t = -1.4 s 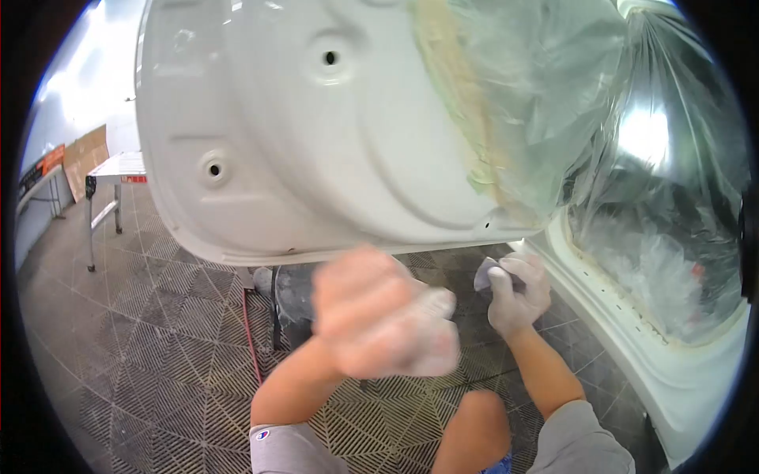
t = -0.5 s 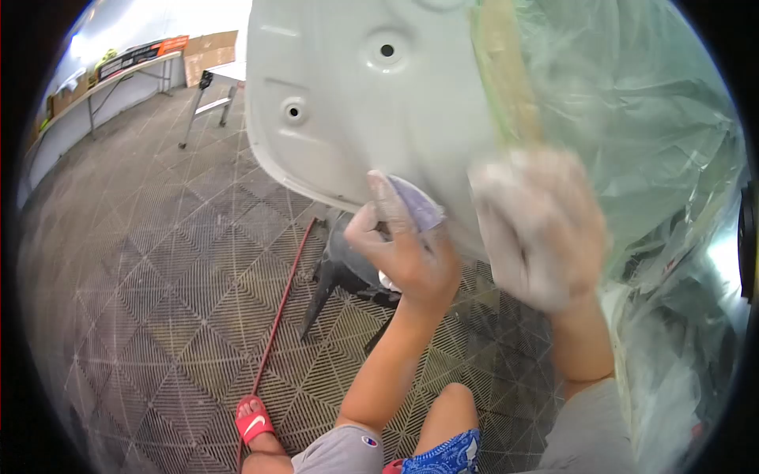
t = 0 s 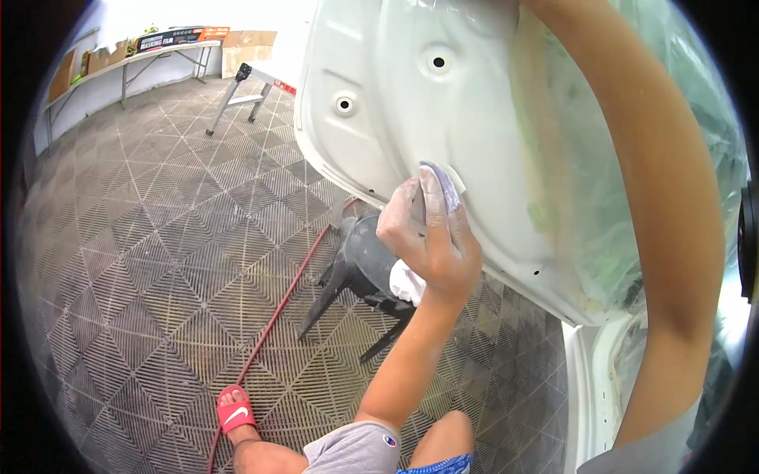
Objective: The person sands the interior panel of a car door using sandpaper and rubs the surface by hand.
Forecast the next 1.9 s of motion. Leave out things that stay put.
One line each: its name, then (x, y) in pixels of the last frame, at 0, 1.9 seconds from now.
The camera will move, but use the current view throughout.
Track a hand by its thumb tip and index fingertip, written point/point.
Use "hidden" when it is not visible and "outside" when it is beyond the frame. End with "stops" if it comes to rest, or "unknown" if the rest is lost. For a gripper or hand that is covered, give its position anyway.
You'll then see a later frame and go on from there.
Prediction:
purple sandpaper piece: (442, 187) (441, 153)
left hand: (453, 208)/(418, 175) (460, 199)/(420, 152)

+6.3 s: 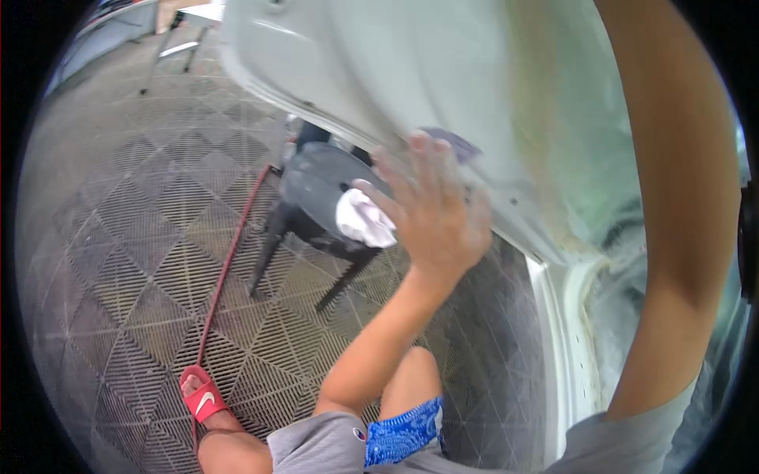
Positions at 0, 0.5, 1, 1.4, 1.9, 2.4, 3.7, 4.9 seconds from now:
purple sandpaper piece: hidden (390, 30) (373, 78) (394, 125) (390, 117) (356, 30) outside (377, 29)

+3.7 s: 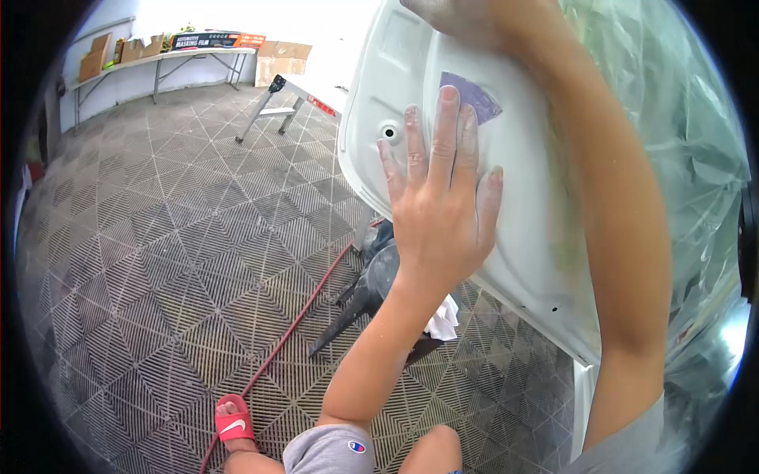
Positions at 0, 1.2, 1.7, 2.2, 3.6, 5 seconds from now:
purple sandpaper piece: (471, 100) (461, 167) (452, 212) (443, 210) (436, 203) (444, 169)
left hand: (489, 186)/(463, 120) (499, 270)/(471, 212) (288, 165)/(298, 128) (313, 182)/(323, 157) (378, 215)/(369, 201) (414, 278)/(406, 265)
right hand: outside (449, 214)/(427, 195) (463, 230)/(461, 220) (457, 202)/(457, 191) (463, 204)/(434, 176) (456, 164)/(441, 150)

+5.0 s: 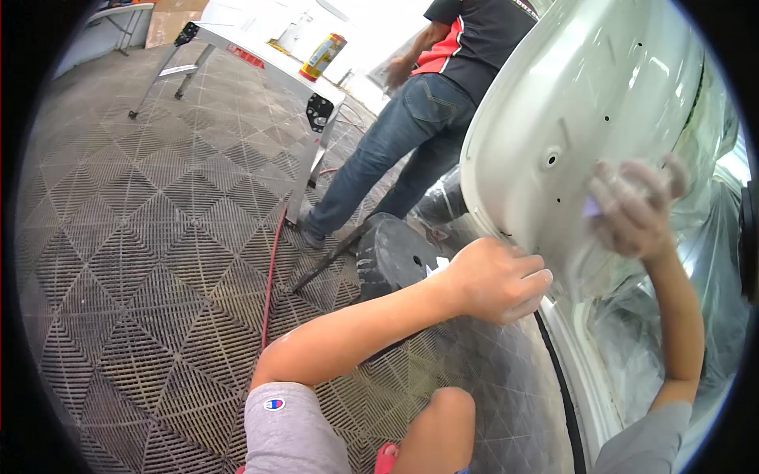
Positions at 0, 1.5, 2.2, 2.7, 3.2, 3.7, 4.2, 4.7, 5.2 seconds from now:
purple sandpaper piece: (593, 207) (592, 226) (575, 244) (532, 297) (534, 312) (506, 324) (501, 304) (490, 325) (584, 294)
left hand: (532, 289)/(534, 281) (507, 267)/(509, 265) (532, 260)/(541, 257) (587, 242)/(610, 216) (535, 313)/(526, 304) (520, 321)/(506, 321) (510, 303)/(501, 298) (493, 316)/(491, 313) (592, 233)/(626, 199)
right hand: (601, 205)/(599, 194) (606, 199)/(594, 184) (551, 249)/(583, 226) (537, 299)/(549, 279) (530, 313)/(523, 306) (501, 323)/(482, 325) (493, 317)/(491, 304) (480, 328)/(467, 319) (575, 282)/(591, 279)

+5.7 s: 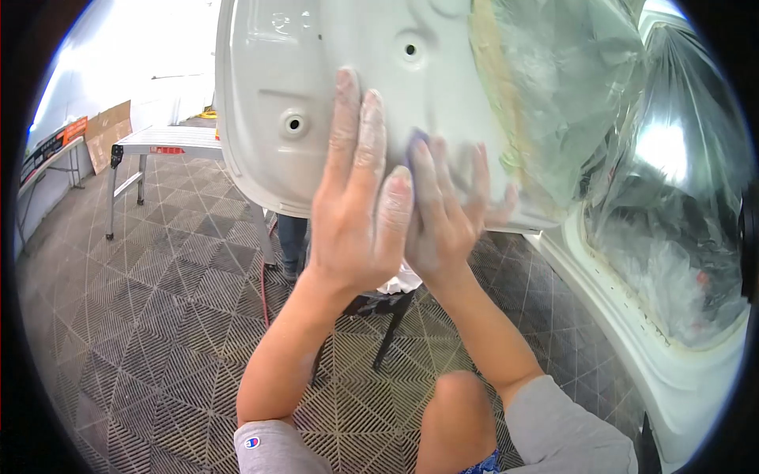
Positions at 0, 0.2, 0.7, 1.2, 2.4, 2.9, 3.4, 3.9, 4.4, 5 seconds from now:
purple sandpaper piece: (417, 148) (435, 211) (442, 245) (451, 230) (498, 138) (461, 157) (479, 82) (470, 87) (460, 95) (451, 123)
left hand: (392, 174)/(374, 91) (385, 168)/(369, 96) (396, 193)/(391, 150) (409, 228)/(416, 204) (343, 175)/(336, 133) (396, 194)/(388, 122) (366, 181)/(372, 119) (356, 185)/(370, 115) unknown
right hand: (416, 186)/(413, 148) (430, 215)/(432, 190) (436, 249)/(439, 221) (429, 234)/(423, 226) (460, 118)/(475, 126) (426, 126)/(442, 142) (437, 57)/(453, 80) (425, 70)/(434, 84) (415, 77)/(427, 94) (413, 94)/(422, 108)

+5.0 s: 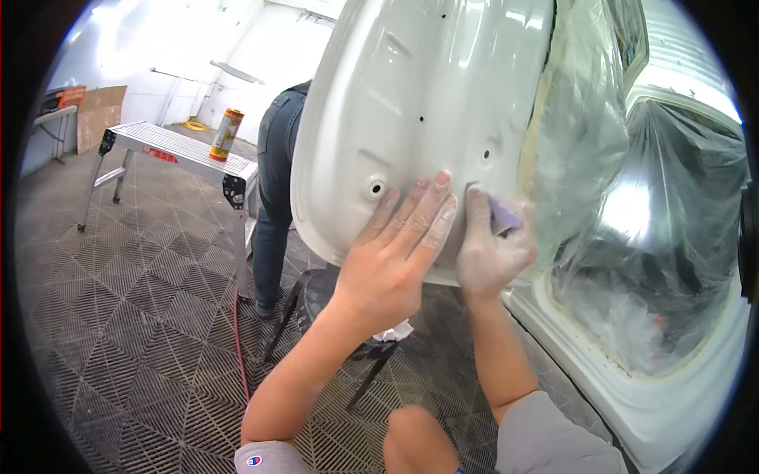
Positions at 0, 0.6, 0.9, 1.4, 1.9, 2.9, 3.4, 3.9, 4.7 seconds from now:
purple sandpaper piece: (503, 216) (491, 238) (511, 210) (496, 272) (498, 253) (514, 290) (473, 249) (477, 266) (469, 242)
left hand: (413, 257)/(446, 200) (416, 251)/(445, 197) (413, 251)/(446, 200) (415, 259)/(449, 208) (445, 252)/(461, 204) (465, 333)/(464, 313) (455, 257)/(454, 214) (463, 257)/(463, 214) (481, 273)/(486, 200)
right hand: (478, 187)/(481, 199) (467, 204)/(477, 223) (487, 188)/(494, 205) (475, 244)/(485, 256) (471, 236)/(488, 235) (511, 277)/(522, 269) (466, 251)/(486, 220) (466, 263)/(479, 241) (469, 242)/(474, 217)

